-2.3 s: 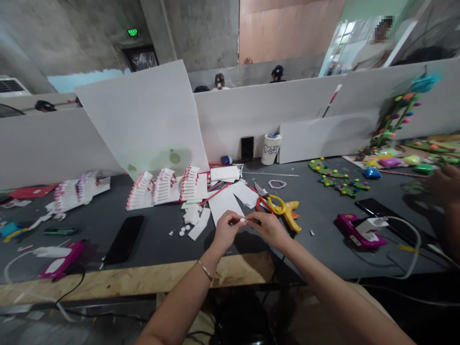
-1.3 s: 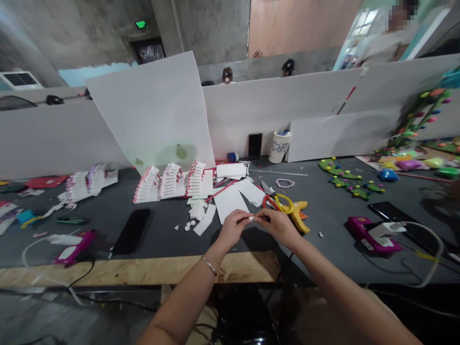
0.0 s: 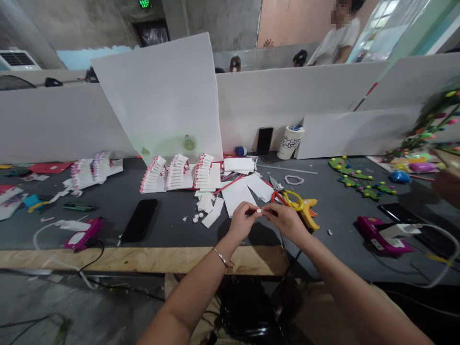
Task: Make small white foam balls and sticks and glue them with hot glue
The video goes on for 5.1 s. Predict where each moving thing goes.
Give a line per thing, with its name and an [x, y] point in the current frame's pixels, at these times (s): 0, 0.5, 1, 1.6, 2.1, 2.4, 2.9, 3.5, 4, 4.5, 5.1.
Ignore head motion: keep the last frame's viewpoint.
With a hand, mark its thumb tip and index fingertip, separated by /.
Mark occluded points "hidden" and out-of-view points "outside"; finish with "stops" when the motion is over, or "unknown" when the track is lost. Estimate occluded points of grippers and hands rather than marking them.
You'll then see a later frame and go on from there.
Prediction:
right hand: [263, 212]/[261, 215] [263, 210]/[261, 213] [262, 209]/[261, 213] [263, 212]/[260, 214] [264, 211]/[261, 213] [262, 210]/[261, 213] [261, 210]/[258, 212] [262, 211]/[258, 214] [265, 211]/[261, 212] [264, 209]/[259, 210] [260, 205]/[256, 203]

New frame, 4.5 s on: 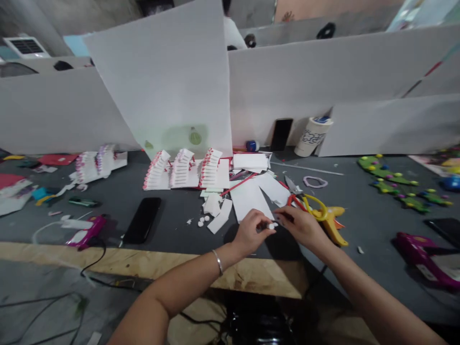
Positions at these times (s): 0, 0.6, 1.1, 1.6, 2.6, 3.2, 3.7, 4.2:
small white ball: [272, 226] [263, 220] [263, 218] [262, 218] [263, 220] [264, 219] stops
left hand: [276, 231]/[272, 226] [270, 224]/[264, 220] [270, 221]/[263, 219] [270, 223]/[261, 219] [268, 224]/[262, 221] [269, 218]/[262, 220] stops
right hand: [278, 216]/[272, 216] [273, 211]/[269, 208] [268, 217]/[265, 218] [268, 217]/[265, 222] [266, 219]/[264, 221] [269, 220]/[266, 220] [269, 215]/[268, 219] [268, 214]/[266, 218]

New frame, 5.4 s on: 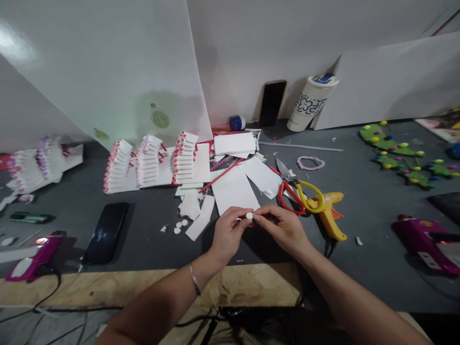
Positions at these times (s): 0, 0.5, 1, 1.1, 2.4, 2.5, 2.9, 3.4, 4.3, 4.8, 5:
small white ball: [249, 216] [249, 218] [244, 212] [240, 210] [249, 223] [249, 223] [239, 210] stops
yellow hot glue gun: [327, 208] [327, 208] [327, 208] [327, 208] [350, 198] [375, 193] [324, 208] [277, 232] [274, 235] stops
left hand: [251, 219]/[253, 213] [254, 221]/[254, 214] [248, 216]/[246, 211] [244, 214]/[244, 209] [249, 228]/[254, 222] [249, 227]/[253, 222] [240, 213]/[242, 207] stops
right hand: [254, 217]/[252, 218] [256, 219]/[253, 221] [261, 211]/[260, 214] [281, 202]/[280, 201] [345, 206]/[352, 207] [366, 199]/[362, 200] [322, 211]/[295, 213] [275, 248]/[267, 243] [266, 251]/[271, 246] unknown

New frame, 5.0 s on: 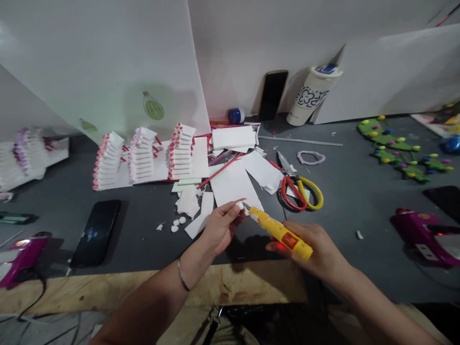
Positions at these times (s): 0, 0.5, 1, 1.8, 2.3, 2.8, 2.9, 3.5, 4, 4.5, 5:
small white ball: [240, 205] [241, 206] [241, 206] [239, 205] [240, 205] [241, 206] [240, 206] [240, 207] [240, 209] [240, 211] [246, 214]
yellow hot glue gun: [280, 232] [279, 233] [282, 234] [285, 236] [290, 236] [283, 235] [284, 236] [296, 232] [301, 229] [303, 217] [299, 207]
left hand: [243, 208]/[245, 203] [243, 209]/[245, 204] [244, 209]/[245, 203] [242, 207]/[242, 201] [243, 209]/[242, 202] [244, 210]/[243, 203] [243, 209]/[242, 203] [246, 213]/[240, 206] [249, 215]/[242, 209] [250, 217]/[243, 212] [254, 220]/[250, 213]
right hand: [269, 246]/[282, 248] [269, 244]/[287, 249] [270, 245]/[287, 249] [274, 246]/[290, 250] [278, 247]/[294, 252] [273, 246]/[291, 251] [274, 246]/[291, 251] [282, 246]/[291, 247] [287, 242]/[291, 240] [292, 229]/[296, 228] [290, 221]/[297, 203]

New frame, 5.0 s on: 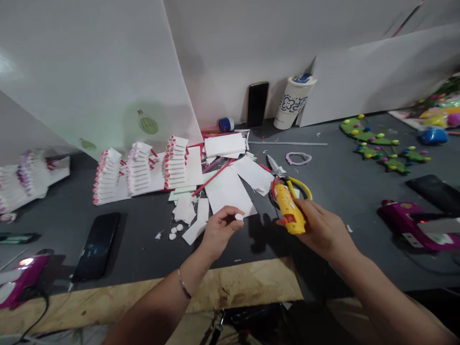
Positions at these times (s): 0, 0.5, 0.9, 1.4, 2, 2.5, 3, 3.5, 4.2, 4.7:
small white ball: [239, 218] [239, 219] [245, 224] [246, 220] [249, 226] [247, 224] [248, 226] [246, 228] [169, 224] [174, 227]
yellow hot glue gun: [288, 207] [278, 214] [272, 215] stops
left hand: [246, 222]/[242, 216] [248, 224]/[242, 218] [252, 228]/[250, 222] [248, 226]/[249, 217] [254, 233]/[253, 221] [248, 231]/[251, 220] [251, 234]/[252, 223] [247, 231]/[250, 222] [167, 226]/[171, 223] [171, 229]/[175, 227]
right hand: [281, 221]/[286, 204] [281, 228]/[279, 200] [277, 230]/[276, 200] [266, 223]/[258, 219] [251, 228]/[249, 227] [250, 228]/[246, 229] [250, 229]/[249, 229] [253, 232]/[244, 228] [256, 230]/[249, 218] [256, 231]/[249, 220]

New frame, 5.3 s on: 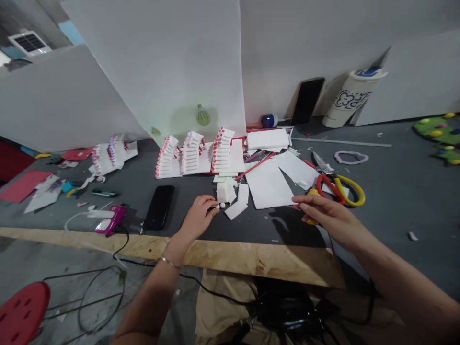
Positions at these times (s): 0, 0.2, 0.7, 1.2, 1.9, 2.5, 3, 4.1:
white sheet with a slit: [274, 179] [274, 179] [274, 179] [274, 179] [274, 179] [268, 177] [291, 183] [280, 187]
left hand: [218, 210]/[220, 206] [217, 210]/[221, 207] [213, 208]/[215, 203] [245, 215]/[243, 216] [296, 210]/[288, 214] [296, 213]/[288, 218] [266, 178]/[282, 185] [268, 180]/[264, 179]
right hand: [300, 205]/[291, 201] [299, 205]/[291, 201] [305, 204]/[295, 201] [329, 193]/[325, 199] [334, 185]/[326, 186] [291, 167]/[288, 166] [301, 175]/[296, 182] [300, 197]/[295, 196]

